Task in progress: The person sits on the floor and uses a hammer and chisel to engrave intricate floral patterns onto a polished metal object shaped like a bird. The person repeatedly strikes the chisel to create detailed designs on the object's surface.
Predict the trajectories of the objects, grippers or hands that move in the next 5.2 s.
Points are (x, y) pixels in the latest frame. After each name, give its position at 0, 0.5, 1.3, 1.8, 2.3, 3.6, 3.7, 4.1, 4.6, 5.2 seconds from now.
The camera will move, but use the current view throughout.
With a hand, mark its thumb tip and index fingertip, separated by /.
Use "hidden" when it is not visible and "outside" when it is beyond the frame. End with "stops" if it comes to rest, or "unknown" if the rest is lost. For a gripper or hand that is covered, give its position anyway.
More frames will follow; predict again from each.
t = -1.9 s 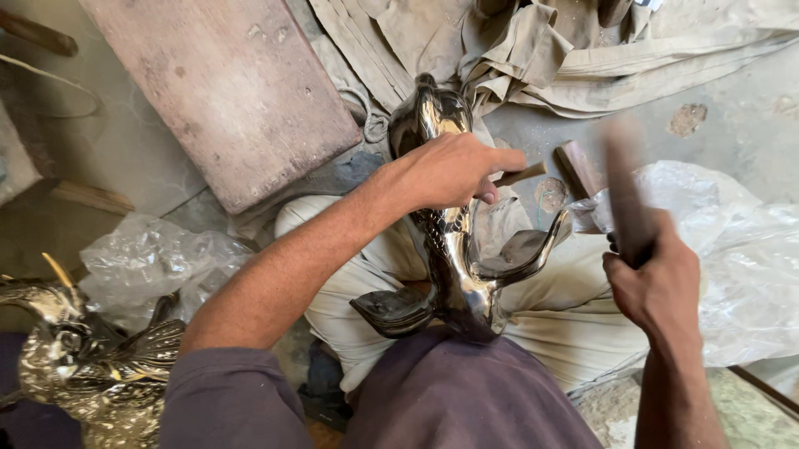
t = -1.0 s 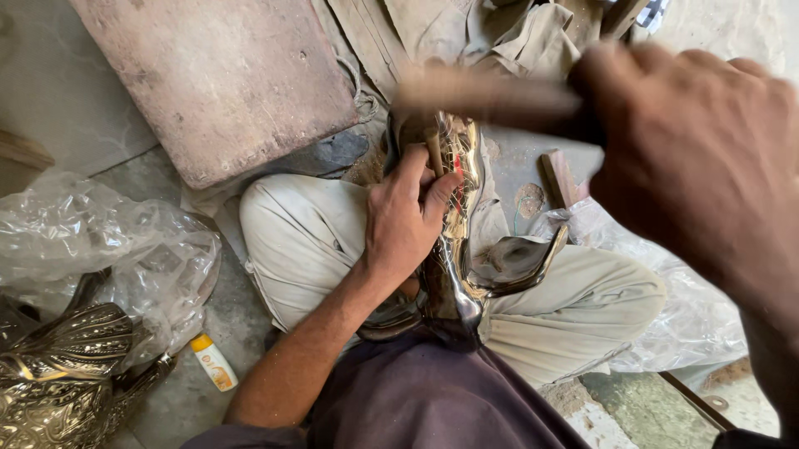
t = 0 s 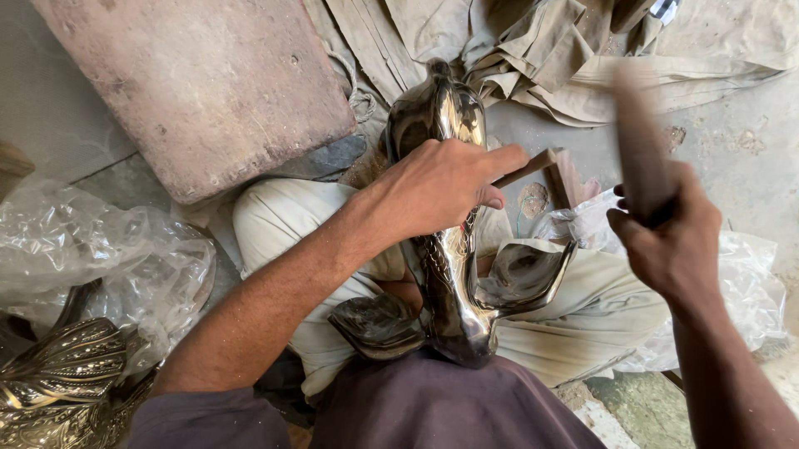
polished engraved metal animal figurine: (446, 237) (452, 230) (455, 227) (452, 222) (452, 222) (477, 218) (489, 219) (469, 236) (475, 230) (466, 227)
wooden-handled engraving chisel: (522, 170) (467, 151) (450, 147) (274, 248) (282, 310) (644, 218) (653, 209) (656, 400) (558, 379) (548, 382)
flat wooden mallet stick: (645, 168) (596, 128) (619, 124) (673, 316) (664, 317) hidden hidden (527, 241) stops
left hand: (502, 200)/(509, 165) (477, 182)/(468, 152) (459, 165)/(448, 147) (295, 250)/(283, 240) (304, 319)/(294, 299) (431, 348)/(426, 355) (439, 354)/(435, 363) (434, 357)/(427, 364) (441, 352)/(443, 351) (441, 351)/(440, 350)
right hand: (621, 214)/(645, 172) (652, 144)/(651, 99) (649, 153)/(658, 115) (634, 312)/(647, 316) (626, 320)/(652, 318) (650, 201)/(625, 193) (653, 190)/(626, 185) (644, 362)/(649, 334) (538, 340)/(540, 338) (538, 338)/(539, 343)

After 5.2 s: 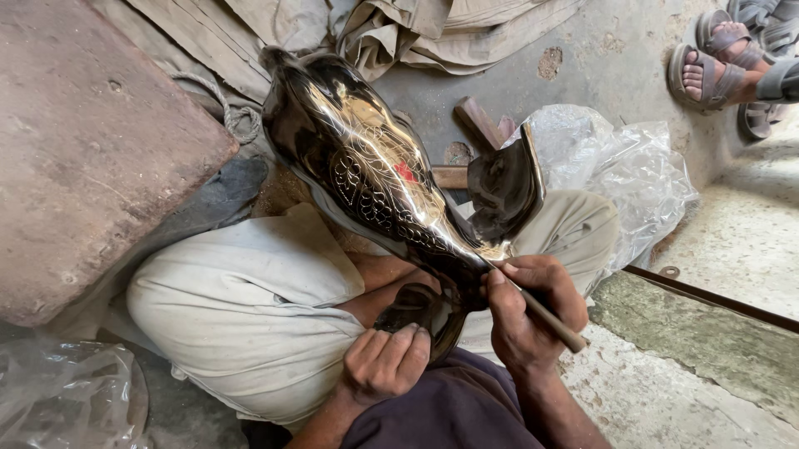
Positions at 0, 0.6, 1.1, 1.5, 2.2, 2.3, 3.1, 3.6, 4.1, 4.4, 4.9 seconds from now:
wooden-handled engraving chisel: (534, 304) (540, 294) (533, 313) (520, 325) (504, 332) (501, 334) (505, 335) (549, 295) (549, 302) (549, 311) (540, 317)
right hand: (507, 267)/(510, 271) (504, 263)/(505, 268) (499, 275)/(507, 283) (486, 284)/(501, 295) (467, 295)/(483, 299) (465, 296)/(481, 299) (467, 294)/(478, 306) (515, 270)/(523, 273) (514, 274)/(518, 278) (510, 280)/(519, 288) (504, 284)/(516, 292)

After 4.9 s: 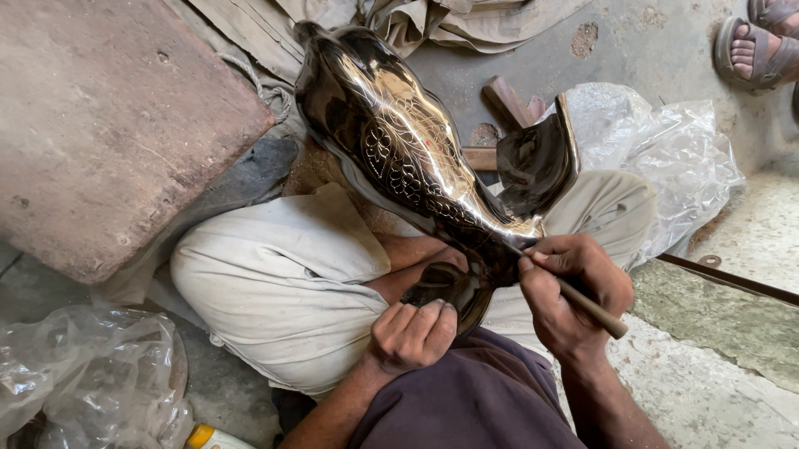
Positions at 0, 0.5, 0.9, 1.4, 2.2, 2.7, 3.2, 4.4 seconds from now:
wooden-handled engraving chisel: (568, 291) (571, 291) (583, 272) (583, 282) (563, 301) (551, 309) (535, 317) (586, 285)
right hand: (532, 257)/(544, 266) (540, 256)/(553, 268) (549, 240)/(553, 248) (546, 250)/(551, 259) (527, 264)/(541, 273) (514, 269)/(530, 278) (494, 281)/(513, 281) (553, 252)/(560, 263)

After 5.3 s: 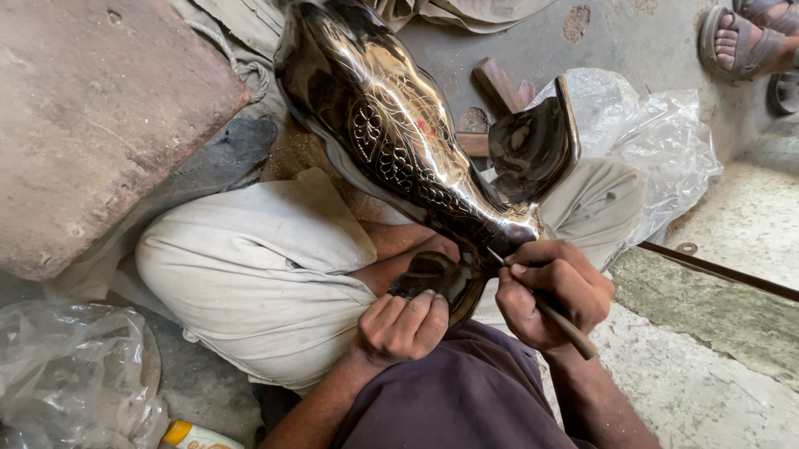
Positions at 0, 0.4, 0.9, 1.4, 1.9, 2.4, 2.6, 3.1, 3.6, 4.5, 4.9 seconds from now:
polished engraved metal animal figurine: (412, 150) (416, 149) (418, 160) (418, 160) (418, 160) (418, 160) (418, 160) (418, 160) (418, 160) (385, 177) (390, 168)
wooden-handled engraving chisel: (547, 307) (536, 313) (522, 355) (398, 352) (425, 300) (425, 266) (422, 264) (516, 262) (760, 129) (613, 202) (546, 236)
left hand: (434, 293)/(434, 296) (438, 294)/(435, 297) (551, 393)/(530, 348) (434, 352)/(401, 325) (459, 311)/(431, 282) (462, 271)/(427, 248) (459, 270)/(424, 248) (517, 285)/(497, 259) (511, 307)/(468, 275) (342, 334)/(344, 312) (344, 329)/(348, 310)
right hand: (511, 265)/(525, 275) (500, 280)/(514, 283) (528, 386)/(530, 348) (504, 154)/(507, 136) (561, 113)/(556, 107) (569, 135)/(571, 120) (523, 118)/(526, 99) (632, 167)/(614, 158) (733, 137)/(710, 79) (576, 185)/(566, 160) (508, 246)/(514, 234)

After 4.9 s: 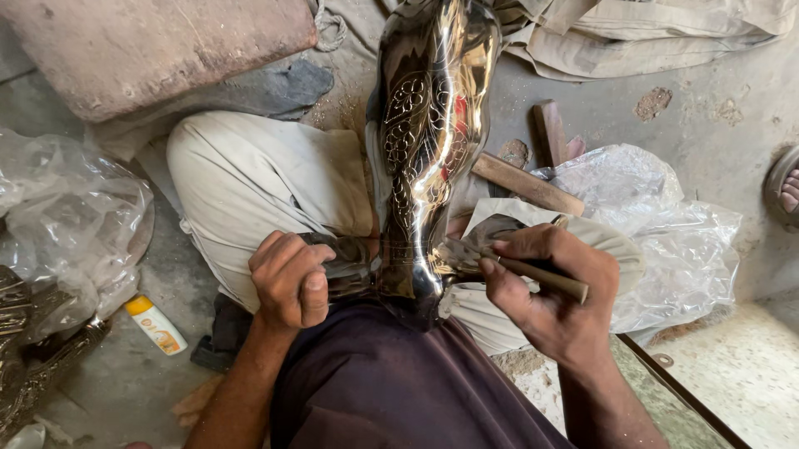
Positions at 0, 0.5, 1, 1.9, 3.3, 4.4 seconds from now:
wooden-handled engraving chisel: (527, 271) (523, 266) (519, 262) (522, 263) (521, 256) (518, 250)
right hand: (490, 263)/(500, 257) (499, 259)/(498, 249) (497, 253)/(500, 249) (508, 262)/(502, 261) (515, 260)/(503, 257) (518, 249)/(504, 248)

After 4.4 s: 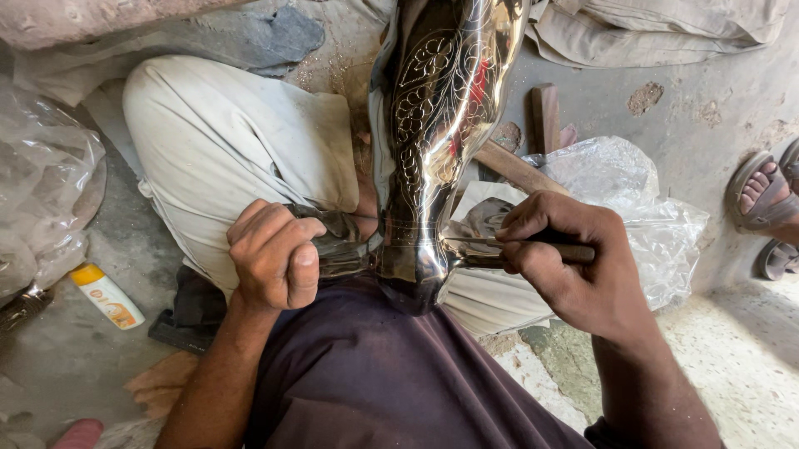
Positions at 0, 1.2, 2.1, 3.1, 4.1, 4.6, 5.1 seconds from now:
polished engraved metal animal figurine: (434, 137) (512, 164) (476, 150) (682, 297) (653, 279) (649, 272) (653, 268)
wooden-handled engraving chisel: (531, 249) (475, 320) (665, 172) hidden (674, 382) (652, 377) (658, 376)
left hand: (308, 241)/(318, 230) (467, 328)/(465, 292) (342, 284)/(356, 238) (633, 314)/(657, 234) (636, 251)/(630, 250) stops
right hand: (532, 248)/(515, 246) (652, 408)/(601, 299) (674, 151)/(614, 152) outside (650, 334)/(666, 340) (636, 333)/(650, 343) (644, 327)/(646, 338)

